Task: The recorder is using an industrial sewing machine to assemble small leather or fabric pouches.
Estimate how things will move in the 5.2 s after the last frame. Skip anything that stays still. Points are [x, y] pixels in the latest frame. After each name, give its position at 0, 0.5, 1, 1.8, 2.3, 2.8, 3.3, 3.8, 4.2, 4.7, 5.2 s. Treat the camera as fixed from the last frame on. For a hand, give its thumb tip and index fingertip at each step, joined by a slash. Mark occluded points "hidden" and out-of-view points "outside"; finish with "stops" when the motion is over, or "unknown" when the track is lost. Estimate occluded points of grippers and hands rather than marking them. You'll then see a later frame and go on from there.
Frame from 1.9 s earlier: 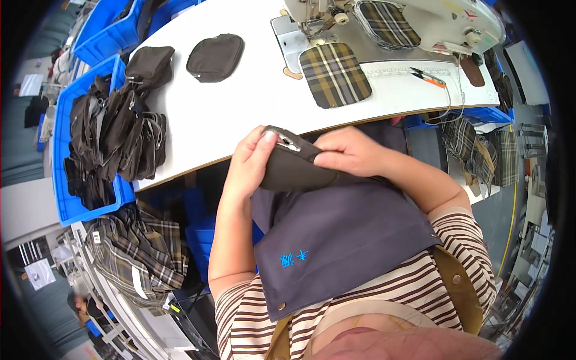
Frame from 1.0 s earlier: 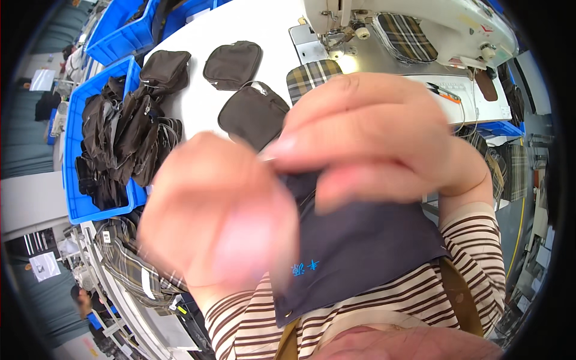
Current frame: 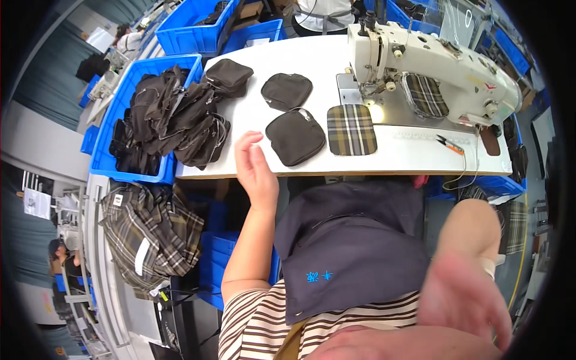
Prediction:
dark brown zippered pouch: [295, 137] [291, 141] [292, 149] [298, 139] [328, 138] [332, 140] [334, 137] stops
plaid fabric panel: [351, 130] [351, 130] [342, 134] [330, 135] [347, 146] [346, 133] [349, 131] hidden hidden hidden hidden
left hand: [248, 151]/[254, 142] [273, 125]/[268, 125] [296, 119]/[290, 124] [297, 119]/[291, 124] [339, 120]/[334, 115] [340, 123]/[338, 114] [340, 117]/[337, 114] [340, 117]/[338, 113] stops
right hand: [427, 357]/outside [361, 160]/[353, 149] [359, 145]/[351, 132] [342, 148]/[335, 133] [357, 149]/[358, 144] [360, 155]/[361, 151] [360, 156]/[363, 153] [364, 160]/[361, 149] stops

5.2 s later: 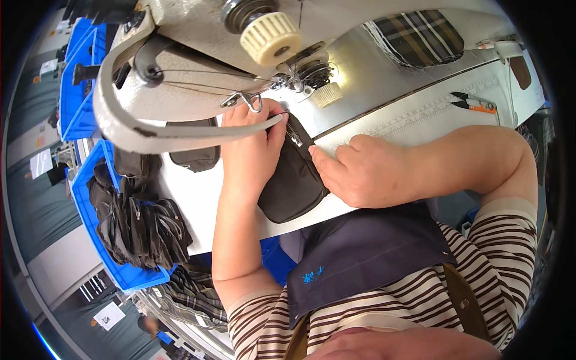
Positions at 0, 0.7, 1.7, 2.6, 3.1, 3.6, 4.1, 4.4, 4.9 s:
dark brown zippered pouch: [289, 171] [275, 142] [266, 128] [259, 116] [253, 106] [254, 105] [247, 102] [247, 91] [243, 85]
left hand: [283, 118]/[272, 112] [262, 79]/[258, 67] [304, 143]/[302, 109] [293, 129]/[296, 104] [283, 121]/[284, 94] [283, 108]/[283, 95] [283, 103]/[278, 92] [276, 97]/[265, 96] [278, 99]/[270, 94]
right hand: [345, 178]/[332, 162] [335, 134]/[324, 121] [339, 130]/[339, 127] [326, 141]/[321, 118] [322, 130]/[313, 107] [323, 133]/[312, 112] [317, 125]/[310, 103] [317, 100]/[317, 92] [302, 89]/[301, 83]

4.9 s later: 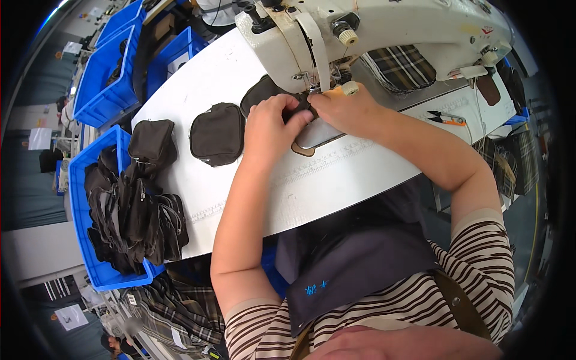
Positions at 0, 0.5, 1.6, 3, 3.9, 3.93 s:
dark brown zippered pouch: [275, 97] [276, 100] [268, 99] [277, 108] [281, 119] [281, 119]
left hand: [300, 112]/[293, 108] [293, 112]/[296, 101] [302, 113]/[297, 101] [299, 115]/[305, 107] [290, 122]/[302, 113] [289, 121]/[301, 112]
right hand: [318, 109]/[319, 103] [320, 109]/[315, 103] [317, 112]/[316, 111] [334, 124]/[321, 120] [341, 131]/[316, 118] [341, 132]/[316, 118]

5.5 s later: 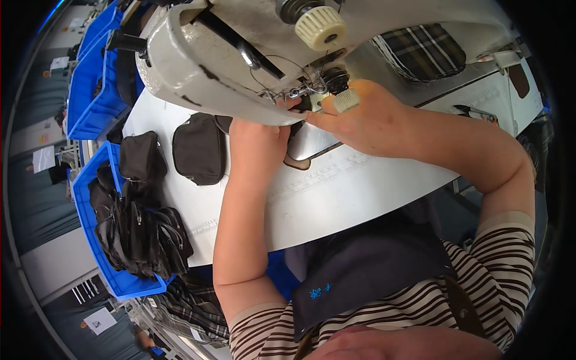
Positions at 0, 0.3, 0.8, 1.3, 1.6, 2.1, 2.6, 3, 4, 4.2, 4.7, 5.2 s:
dark brown zippered pouch: [262, 121] [261, 122] [262, 128] [264, 129] [265, 129] [268, 129] [273, 136] [277, 142] [277, 140] [273, 138] [269, 133] [275, 134]
left hand: [291, 111]/[288, 103] [291, 109]/[288, 102] [289, 117]/[287, 99] [289, 116]/[288, 105] [295, 115]/[295, 106] [303, 131]/[296, 105] [298, 156]/[308, 118] [296, 151]/[308, 119] [297, 147]/[310, 114] [298, 145]/[311, 115] [300, 140]/[305, 111] [291, 145]/[282, 131]
right hand: [337, 123]/[326, 119] [337, 121]/[325, 115] [349, 121]/[311, 104] [338, 123]/[335, 121] [338, 122]/[338, 122] [338, 117]/[338, 115] [341, 138]/[332, 133] [342, 141]/[331, 132] [347, 145]/[321, 132] [344, 142]/[335, 134] [346, 135]/[328, 126] [337, 136]/[331, 129]

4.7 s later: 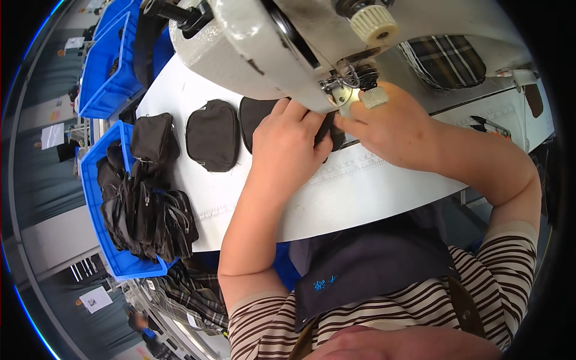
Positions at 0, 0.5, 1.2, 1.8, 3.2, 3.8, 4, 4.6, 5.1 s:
dark brown zippered pouch: [289, 124] [295, 125] [292, 116] [290, 122] [289, 118] [289, 118] [287, 116] [283, 112] [285, 107]
left hand: [318, 134]/[326, 106] [310, 138]/[303, 123] [319, 122]/[321, 105] [315, 125]/[321, 109] [314, 126]/[331, 111] [314, 119]/[330, 108] [311, 116]/[325, 105] [308, 113]/[316, 98] [304, 99]/[294, 95]
right hand: [365, 133]/[347, 123] [355, 133]/[351, 126] [350, 122]/[349, 120] [356, 130]/[347, 122] [366, 135]/[363, 129] [360, 140]/[344, 129] [359, 135]/[339, 121] [360, 132]/[332, 114] [346, 109]/[343, 104]

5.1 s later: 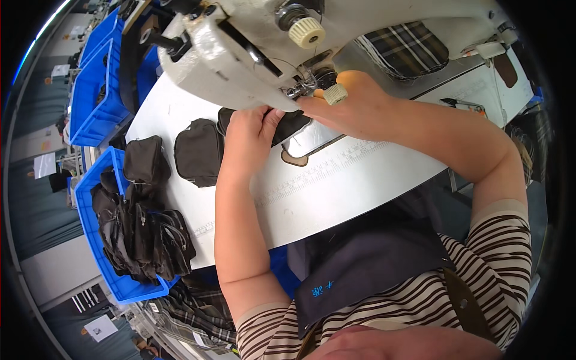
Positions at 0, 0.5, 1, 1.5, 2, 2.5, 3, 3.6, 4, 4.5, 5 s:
left hand: [281, 110]/[272, 107] [298, 115]/[285, 100] [292, 114]/[290, 100] [290, 114]/[287, 105] [292, 120]/[286, 106] [286, 111]/[283, 108] [287, 104]/[288, 101] [298, 119]/[293, 103] [292, 128]/[296, 111] [290, 123]/[296, 113] [293, 123]/[301, 113]
right hand: [321, 113]/[317, 109] [315, 104]/[311, 97] [314, 107]/[311, 101] [315, 108]/[312, 104] [318, 105]/[313, 102] [314, 110]/[315, 105] [317, 111]/[310, 109] [317, 114]/[317, 112] [336, 133]/[318, 123] [336, 135]/[322, 125] [340, 136]/[312, 125]

